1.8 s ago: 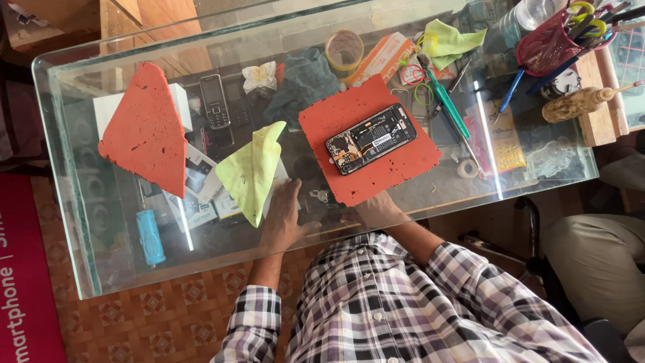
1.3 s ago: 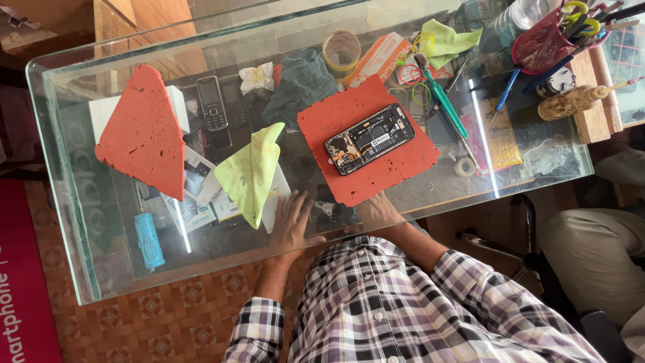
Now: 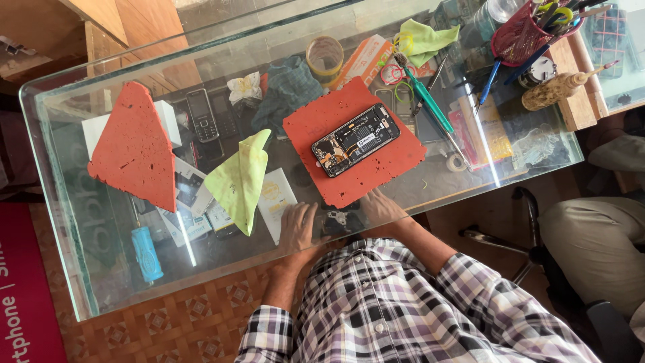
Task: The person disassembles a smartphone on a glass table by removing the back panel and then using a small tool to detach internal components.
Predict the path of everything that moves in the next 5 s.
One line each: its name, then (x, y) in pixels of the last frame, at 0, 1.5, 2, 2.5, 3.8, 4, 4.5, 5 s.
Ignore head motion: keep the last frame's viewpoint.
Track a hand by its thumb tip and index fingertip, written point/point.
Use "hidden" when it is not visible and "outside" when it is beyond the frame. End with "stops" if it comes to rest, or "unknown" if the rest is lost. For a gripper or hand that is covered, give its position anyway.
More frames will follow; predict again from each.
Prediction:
opened black smartphone body: (355, 140) (355, 140) (355, 140) (367, 155) (361, 165) stops
black phone back panel with orange flex cable: hidden (458, 255) (442, 217) (385, 112) (333, 123) (332, 123) (329, 123) (331, 117)
small black motherboard cover with pale patch: hidden (455, 252) (439, 216) (381, 110) (327, 122) (331, 123) (329, 128) (386, 116)
left hand: (330, 238)/(314, 202) (335, 267)/(325, 249) (356, 240)/(334, 209) (356, 186)/(321, 135) (322, 153)/(296, 109) (313, 152)/(298, 110) stops
right hand: (362, 234)/(356, 187) (482, 280)/(475, 229) (469, 245)/(464, 193) (412, 143)/(406, 92) (335, 131)/(334, 113) (342, 123)/(347, 114) (331, 135)/(334, 122) (396, 117)/(401, 119)

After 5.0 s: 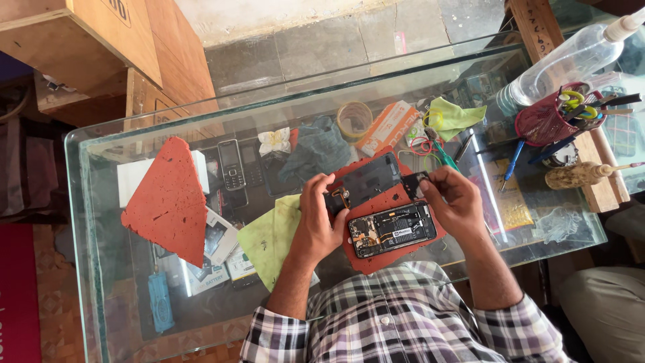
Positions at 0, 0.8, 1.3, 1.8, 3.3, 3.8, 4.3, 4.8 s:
black phone back panel with orange flex cable: (364, 184) (354, 174) (334, 164) hidden (402, 289) (403, 274) stops
small black motherboard cover with pale patch: (415, 185) (424, 179) (413, 201) (396, 232) (392, 232) (386, 232) (362, 234) (362, 230)
left hand: (345, 211)/(331, 174) (328, 201)/(332, 190) (314, 194)/(307, 185) (346, 222)/(342, 216) (364, 284)/(361, 281) (367, 281)/(368, 271) (363, 281)/(364, 271) (360, 280)/(366, 266)
right hand: (424, 184)/(428, 186) (425, 185)/(431, 181) (419, 202)/(418, 185) (440, 199)/(414, 209) (393, 283)/(382, 275) (403, 256)/(384, 221) (369, 259)/(357, 219) (378, 254)/(364, 213)

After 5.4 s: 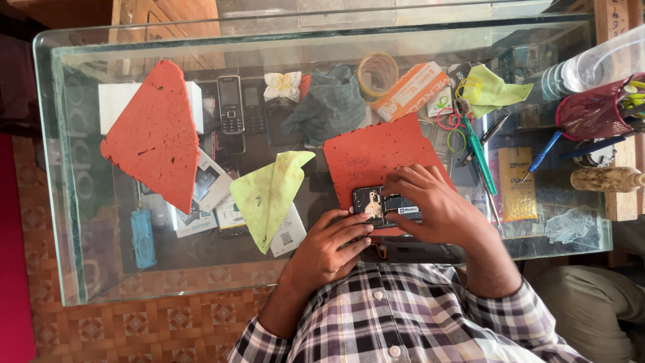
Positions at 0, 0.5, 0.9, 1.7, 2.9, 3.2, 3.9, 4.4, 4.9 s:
opened black smartphone body: (396, 206) (396, 206) (396, 206) (396, 206) (396, 206) (398, 207) (409, 201) (402, 200) (403, 201)
black phone back panel with orange flex cable: (408, 250) (404, 256) (405, 248) (318, 114) (359, 142) stops
small black motherboard cover with pale patch: (372, 206) (371, 211) (371, 211) (371, 211) (371, 211) (375, 212) (393, 210) (381, 206) (383, 205)
blue precision screwdriver: (543, 153) (543, 153) (543, 153) (543, 153) (543, 153) (543, 153) (543, 153) (534, 142) (520, 157)
left hand: (359, 254)/(367, 242) (359, 255)/(367, 244) (360, 250)/(367, 245) (295, 151)/(291, 143) (345, 187)/(350, 178) (382, 237)/(367, 196) (398, 235)/(382, 203) (386, 228)/(372, 197) (391, 230)/(374, 199)
right hand: (393, 220)/(387, 193) (405, 212)/(401, 199) (416, 242)/(409, 211) (366, 206)/(359, 172) (485, 181)/(495, 170) (487, 176)/(494, 167) (522, 169)/(525, 164) (518, 157)/(528, 157) (488, 173)/(497, 164)

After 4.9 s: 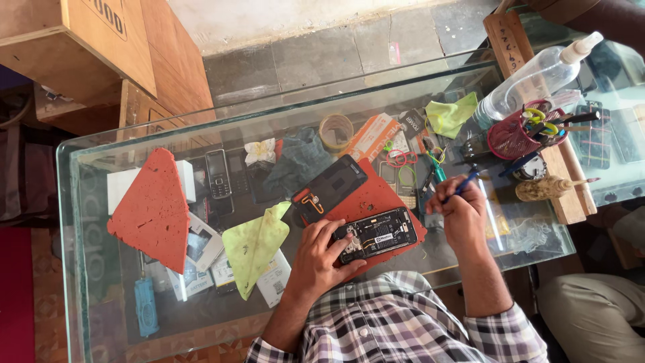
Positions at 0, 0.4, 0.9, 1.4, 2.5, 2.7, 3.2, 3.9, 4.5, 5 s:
blue precision screwdriver: (463, 186) (426, 188) (442, 211) (425, 218) (401, 248) (394, 251) (390, 253) (382, 252) (379, 239) (375, 257)
left hand: (365, 264)/(347, 237) (360, 220)/(360, 212) (355, 210)/(356, 210) (359, 207)/(356, 202) (360, 258)/(344, 244) (364, 258)/(345, 242) (366, 255)/(348, 242) (363, 254)/(347, 240) (366, 243)/(350, 231) (362, 260)/(354, 241)
right hand: (443, 202)/(448, 194) (421, 196)/(412, 186) (424, 214)/(430, 208) (410, 229)/(422, 207) (390, 258)/(427, 243) (384, 261)/(419, 247) (380, 261)/(410, 249) (377, 261)/(401, 247) (378, 248)/(399, 231) (378, 261)/(386, 249)

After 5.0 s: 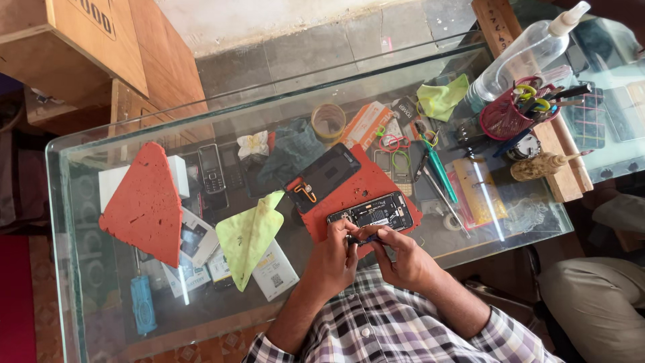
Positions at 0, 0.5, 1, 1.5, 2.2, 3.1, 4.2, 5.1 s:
small black motherboard cover with pale patch: (345, 220) (345, 220) (345, 220) (345, 220) (345, 228) (353, 228) (346, 233) (346, 233)
blue precision screwdriver: (369, 240) (370, 241) (376, 237) (373, 238) (385, 225) (445, 204) (398, 264) (368, 208)
left hand: (357, 245)/(348, 226) (351, 251)/(349, 228) (351, 246)/(348, 224) (355, 249)/(347, 241) (347, 249)/(343, 231) (349, 243)/(352, 217) (360, 263)/(354, 252) (335, 248)/(332, 243)
right hand: (373, 245)/(380, 229) (373, 247)/(381, 231) (378, 244)/(385, 230) (375, 246)/(383, 228) (384, 234)/(400, 209) (439, 215)/(464, 184) (394, 270)/(398, 265) (358, 219)/(370, 195)

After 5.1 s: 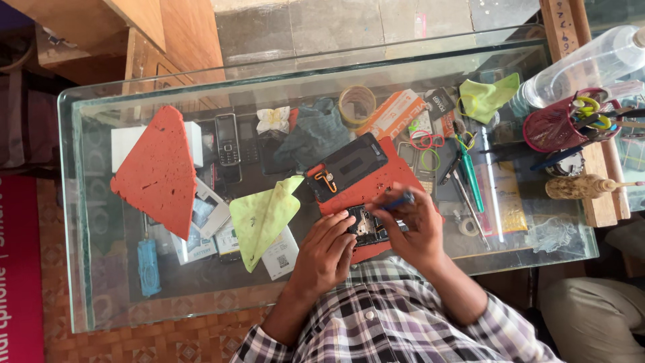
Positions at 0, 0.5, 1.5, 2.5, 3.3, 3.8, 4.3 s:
blue precision screwdriver: (393, 203) (369, 197) (358, 207) (361, 211) (357, 208) (359, 200) (386, 243)
left hand: (353, 240)/(350, 235) (350, 241)/(349, 236) (350, 241)/(349, 229) (350, 241)/(348, 232) (349, 247)/(348, 238) (348, 253)/(348, 247) (351, 254)/(350, 249)
right hand: (380, 213)/(398, 190) (364, 207)/(383, 191) (358, 211)/(363, 195) (351, 212)/(365, 202) (354, 212)/(361, 203) (350, 205)/(368, 195) (380, 243)/(378, 232)

